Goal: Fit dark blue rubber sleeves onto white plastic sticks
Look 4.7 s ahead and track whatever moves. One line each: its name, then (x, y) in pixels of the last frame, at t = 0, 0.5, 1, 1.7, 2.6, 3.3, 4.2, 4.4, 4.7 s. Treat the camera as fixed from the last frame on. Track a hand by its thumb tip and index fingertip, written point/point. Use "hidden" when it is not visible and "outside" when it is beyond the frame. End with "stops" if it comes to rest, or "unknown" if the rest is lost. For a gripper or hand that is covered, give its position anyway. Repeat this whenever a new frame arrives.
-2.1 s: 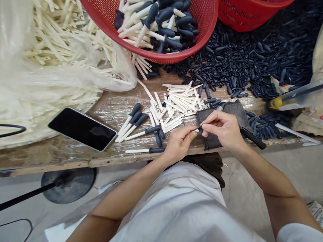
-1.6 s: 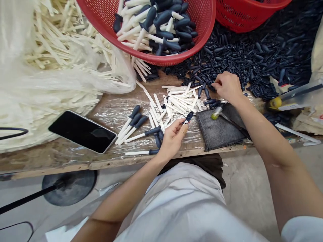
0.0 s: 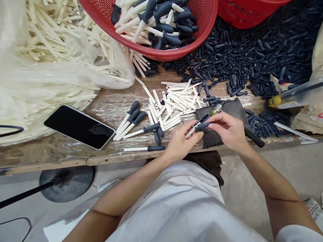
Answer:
small hammer with yellow tip: (239, 126) (239, 126) (239, 126) (250, 144) (242, 154) (251, 139) (245, 127) stops
white plastic stick: (191, 132) (196, 137) (197, 143) (199, 138) hidden (179, 132) (123, 142) stops
dark blue sleeve half: (203, 126) (207, 134) (208, 141) (209, 133) (213, 132) (191, 126) (139, 129) stops
white plastic stick: hidden hidden hidden hidden hidden hidden (181, 137) (187, 126) (188, 126)
left hand: (200, 133)/(202, 125) (201, 139)/(203, 135) (201, 145)/(205, 141) (208, 140)/(200, 144) (206, 140)/(202, 142) (181, 133)/(179, 135) (170, 129)/(171, 131) (180, 127)/(181, 129) (178, 128)/(180, 128)
right hand: (209, 126)/(208, 124) (211, 135)/(207, 130) (220, 136)/(214, 135) (238, 143)/(232, 129) (224, 147)/(220, 134) (237, 129)/(238, 117) (186, 133)/(187, 135) (187, 134)/(187, 134) (189, 133)/(186, 129)

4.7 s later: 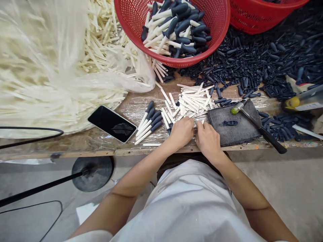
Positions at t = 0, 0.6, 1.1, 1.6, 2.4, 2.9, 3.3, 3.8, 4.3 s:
dark blue sleeve half: (230, 123) (230, 123) (230, 123) (230, 123) (230, 123) (230, 123) (230, 123) (228, 128) (219, 143)
white plastic stick: (194, 129) (198, 124) (201, 126) (201, 125) (203, 128) (207, 137) (212, 146) (208, 135) (211, 142)
left hand: (190, 127)/(192, 128) (203, 130)/(204, 127) (205, 128)/(206, 129) (204, 129)/(205, 133) (206, 130)/(209, 132) (204, 134)/(205, 137) (210, 147)/(210, 149) (207, 136)/(211, 135) (211, 142)/(215, 140)
right hand: (201, 132)/(197, 128) (205, 130)/(201, 127) (209, 132)/(203, 127) (208, 134)/(202, 132) (207, 137)/(204, 131) (216, 141)/(210, 137) (215, 145)/(212, 150) (226, 130)/(222, 129) (222, 144)/(221, 149)

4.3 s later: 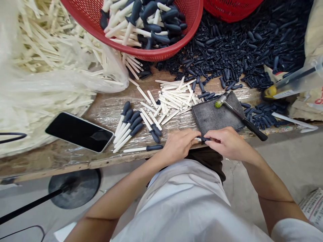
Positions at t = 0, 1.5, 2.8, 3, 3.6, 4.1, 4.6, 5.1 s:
small hammer with yellow tip: (241, 118) (241, 118) (241, 118) (241, 118) (244, 128) (233, 136) (241, 137) (237, 139)
dark blue sleeve half: (205, 139) (193, 119) hidden hidden hidden hidden hidden hidden
white plastic stick: (197, 139) (188, 127) (196, 137) (194, 135) (197, 129) stops
dark blue sleeve half: hidden hidden (205, 134) (206, 130) (206, 124) (205, 126) (205, 125) (203, 126)
left hand: (196, 140)/(201, 137) (193, 129)/(194, 125) (201, 139)/(205, 136) (195, 137)/(198, 135) (198, 130)/(196, 138) (198, 131)/(198, 138) (196, 131)/(198, 131) (194, 131)/(197, 128)
right hand: (207, 140)/(207, 146) (238, 87)/(237, 86) (208, 134)/(204, 134) (217, 124)/(215, 121) (232, 127)/(225, 116) (221, 134)/(215, 123) (229, 133)/(223, 120) (225, 135)/(220, 124)

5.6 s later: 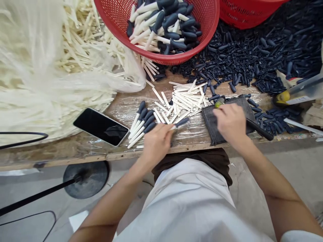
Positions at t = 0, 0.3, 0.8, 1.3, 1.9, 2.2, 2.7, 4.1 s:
white plastic stick: (172, 128) (154, 126) (147, 137) stops
dark blue sleeve half: (182, 122) (160, 122) (157, 123) stops
white plastic stick: hidden hidden hidden (202, 128) (204, 132) (204, 132) (202, 128) (192, 122)
white plastic stick: hidden hidden (216, 122) (204, 122) (206, 128) (208, 125) (204, 129) hidden
left hand: (172, 130)/(175, 127) (157, 124)/(158, 123) (186, 123)/(189, 122) (205, 128)/(205, 126) (202, 127)/(205, 125) (203, 126)/(206, 126) (205, 128)/(207, 125) (196, 123)/(196, 124)
right hand: (217, 113)/(213, 112) (194, 113)/(191, 116) (223, 127)/(221, 127) (210, 129)/(209, 129) (209, 131)/(209, 133) (210, 132)/(211, 131) (208, 137)/(204, 133) (221, 86)/(220, 87)

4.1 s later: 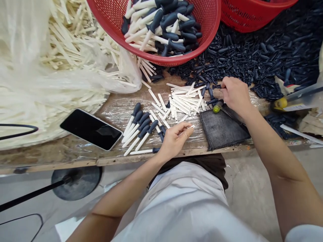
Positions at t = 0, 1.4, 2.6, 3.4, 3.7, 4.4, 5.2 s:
small hammer with yellow tip: (235, 119) (235, 119) (235, 119) (235, 119) (235, 119) (256, 136) (242, 143)
white plastic stick: (190, 128) (207, 136) (183, 99) (207, 133) (199, 140) (204, 128) (203, 128)
dark blue sleeve half: (217, 87) (211, 135) (190, 96) (217, 134) hidden hidden hidden
dark blue sleeve half: hidden hidden hidden (219, 129) (211, 137) (211, 125) (214, 124)
left hand: (193, 129)/(193, 129) (207, 138)/(212, 132) (190, 106)/(190, 103) (214, 136)/(214, 135) (206, 141)/(209, 140) (203, 131)/(198, 139) (203, 131)/(198, 140)
right hand: (220, 90)/(219, 91) (217, 135)/(215, 139) (216, 83)/(214, 84) (223, 132)/(220, 127) (219, 134)/(214, 134) (241, 130)/(236, 119) (224, 138)/(218, 126)

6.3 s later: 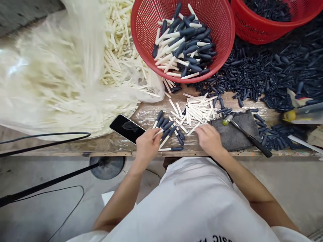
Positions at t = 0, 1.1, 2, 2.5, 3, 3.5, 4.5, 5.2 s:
white plastic stick: (157, 134) (156, 144) stops
dark blue sleeve half: (167, 126) (165, 133) stops
white plastic stick: hidden (185, 129) (201, 133) (201, 130) (204, 134) (207, 134) (202, 130) (196, 122)
white plastic stick: hidden (196, 126) (204, 133) (203, 132) hidden hidden hidden hidden
dark blue sleeve half: hidden hidden hidden hidden hidden hidden (210, 126) (202, 116)
left hand: (161, 133)/(163, 131) (186, 127)/(188, 126) (206, 129)/(206, 128) (204, 129)/(204, 132) (197, 131)/(201, 132) (204, 137)/(207, 137) (206, 131)/(206, 121) (200, 122)/(200, 119)
right hand: (201, 131)/(197, 131) (198, 129)/(198, 130) (204, 134)/(204, 131) (203, 138)/(199, 134) (210, 138)/(204, 134) (206, 135)/(211, 141) (213, 128)/(209, 128) (242, 87)/(239, 86)

